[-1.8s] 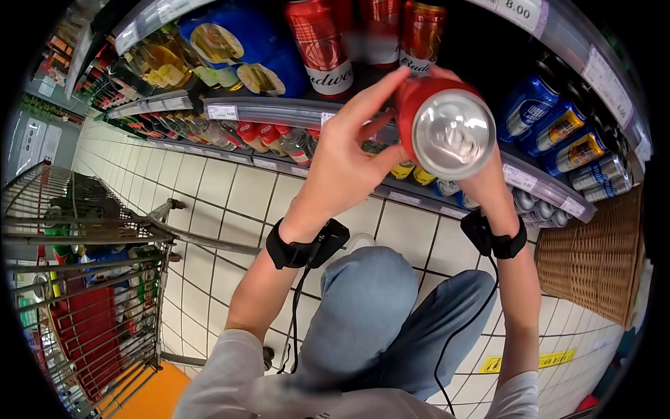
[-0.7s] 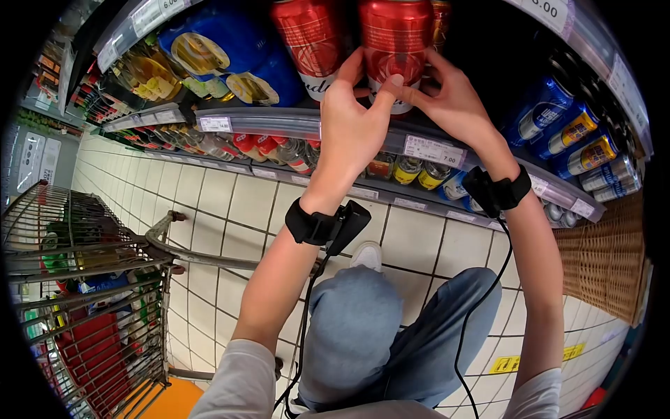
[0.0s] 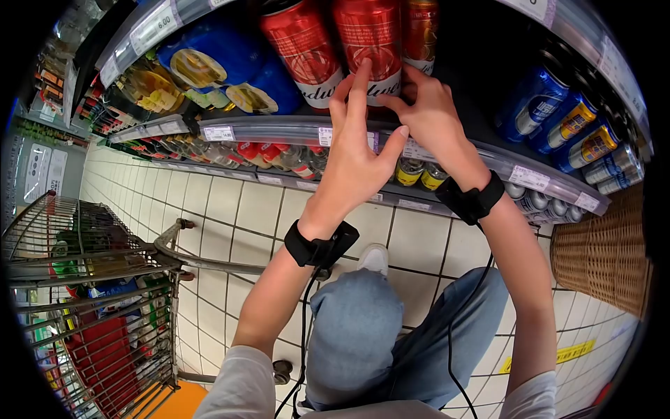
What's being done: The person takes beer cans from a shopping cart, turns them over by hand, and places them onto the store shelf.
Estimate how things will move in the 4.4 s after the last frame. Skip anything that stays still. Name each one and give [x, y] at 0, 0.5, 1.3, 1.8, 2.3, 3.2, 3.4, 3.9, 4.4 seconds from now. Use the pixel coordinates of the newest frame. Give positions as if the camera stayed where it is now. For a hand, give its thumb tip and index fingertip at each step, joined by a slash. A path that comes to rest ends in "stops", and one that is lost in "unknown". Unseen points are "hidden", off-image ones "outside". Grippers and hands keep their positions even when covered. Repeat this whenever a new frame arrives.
large red Budweiser can: [370, 47] [358, 44] [358, 41] [360, 38] [360, 35] [381, 33] [381, 33] [381, 33] hidden
left hand: [402, 134]/[367, 62] [392, 127]/[355, 58] [390, 123]/[353, 56] [392, 123]/[357, 53] [393, 119]/[356, 44] [350, 133]/[357, 117] [325, 148]/[323, 172] [375, 158]/[314, 180] unknown
right hand: [383, 99]/[395, 77] [374, 94]/[384, 73] [372, 90]/[387, 70] [378, 83]/[390, 70] [383, 77]/[387, 67] [412, 80]/[415, 74] [437, 92]/[451, 133] [518, 132]/[557, 195] unknown

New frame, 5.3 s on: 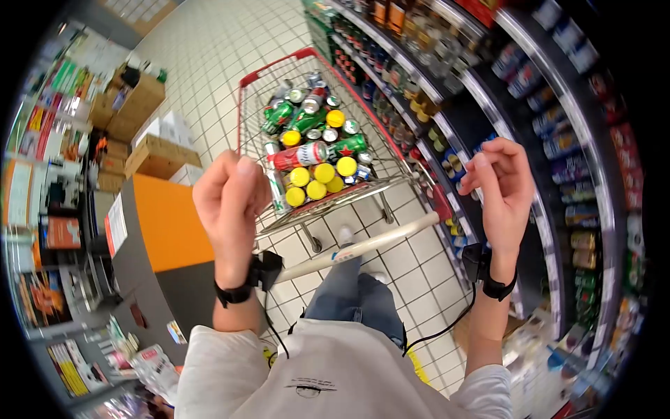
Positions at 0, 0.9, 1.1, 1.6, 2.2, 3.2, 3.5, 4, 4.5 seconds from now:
large red Budweiser can: [297, 156] [301, 156] [304, 157] [306, 160] [290, 123] [168, 79] [162, 59] [159, 62] [155, 53]
left hand: [230, 162]/[230, 201] [277, 150]/[273, 156] [280, 153]/[275, 159] [282, 155]/[279, 162] [257, 128]/[262, 129] [116, 91]/[103, 68] [125, 108]/[125, 77] [179, 141]/[108, 98] [164, 146]/[93, 90]
right hand: [478, 161]/[483, 146] [306, 120]/[315, 135] [312, 141]/[330, 152] [309, 144]/[324, 156] [296, 107]/[305, 112] [174, 136]/[188, 78] [148, 120]/[168, 79] [134, 136]/[158, 79] [119, 87]/[146, 83]

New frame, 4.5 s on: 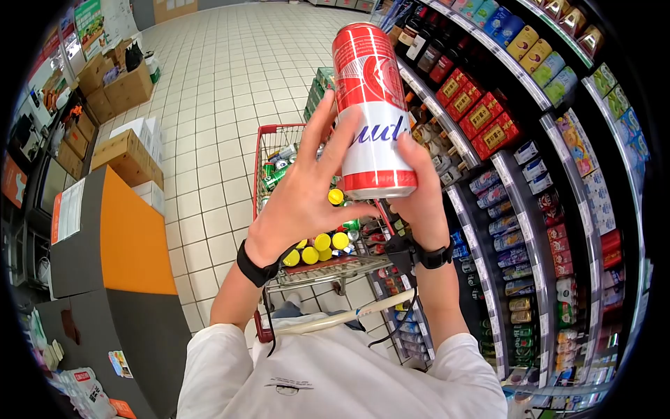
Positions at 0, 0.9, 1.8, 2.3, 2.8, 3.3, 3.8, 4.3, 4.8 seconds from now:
large red Budweiser can: [372, 113] [352, 149] [366, 206] [359, 180] [373, 170] [387, 161] [351, 163] [345, 170] [360, 174]
left hand: [376, 203]/[344, 98] [372, 196]/[334, 107] [352, 253]/[355, 159] [372, 230]/[336, 140] [373, 232]/[330, 111] [354, 214]/[324, 143] [340, 197]/[294, 118] [356, 163]/[320, 115] [367, 208]/[346, 144]
right hand: [396, 140]/[362, 133] [360, 164]/[385, 107] [360, 255]/[347, 174] [341, 227]/[358, 145] [348, 225]/[369, 150] [412, 188]/[419, 142] [420, 181]/[411, 140] [338, 226]/[363, 155] [345, 222]/[362, 166]

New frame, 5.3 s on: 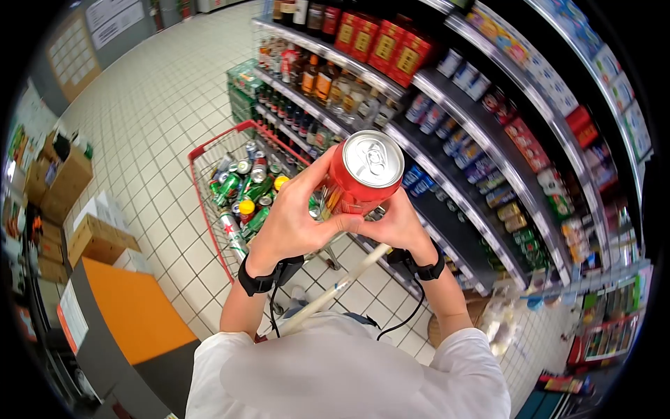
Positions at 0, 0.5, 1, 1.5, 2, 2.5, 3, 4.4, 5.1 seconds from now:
large red Budweiser can: [365, 175] [509, 277] [508, 313] [484, 290] [437, 271] [418, 278] [409, 265] [412, 224] [412, 225]
left hand: [362, 224]/[343, 147] [475, 285]/[498, 243] [476, 313]/[501, 287] [460, 294]/[481, 271] [422, 275]/[435, 261] [409, 276]/[420, 265] [404, 267]/[413, 253] [410, 227]/[405, 218] [406, 228]/[403, 224]
right hand: [340, 228]/[356, 161] [466, 289]/[501, 243] [473, 321]/[502, 292] [455, 298]/[481, 278] [419, 276]/[437, 265] [407, 277]/[424, 269] [404, 264]/[415, 256] [403, 231]/[409, 227] [406, 232]/[413, 229]

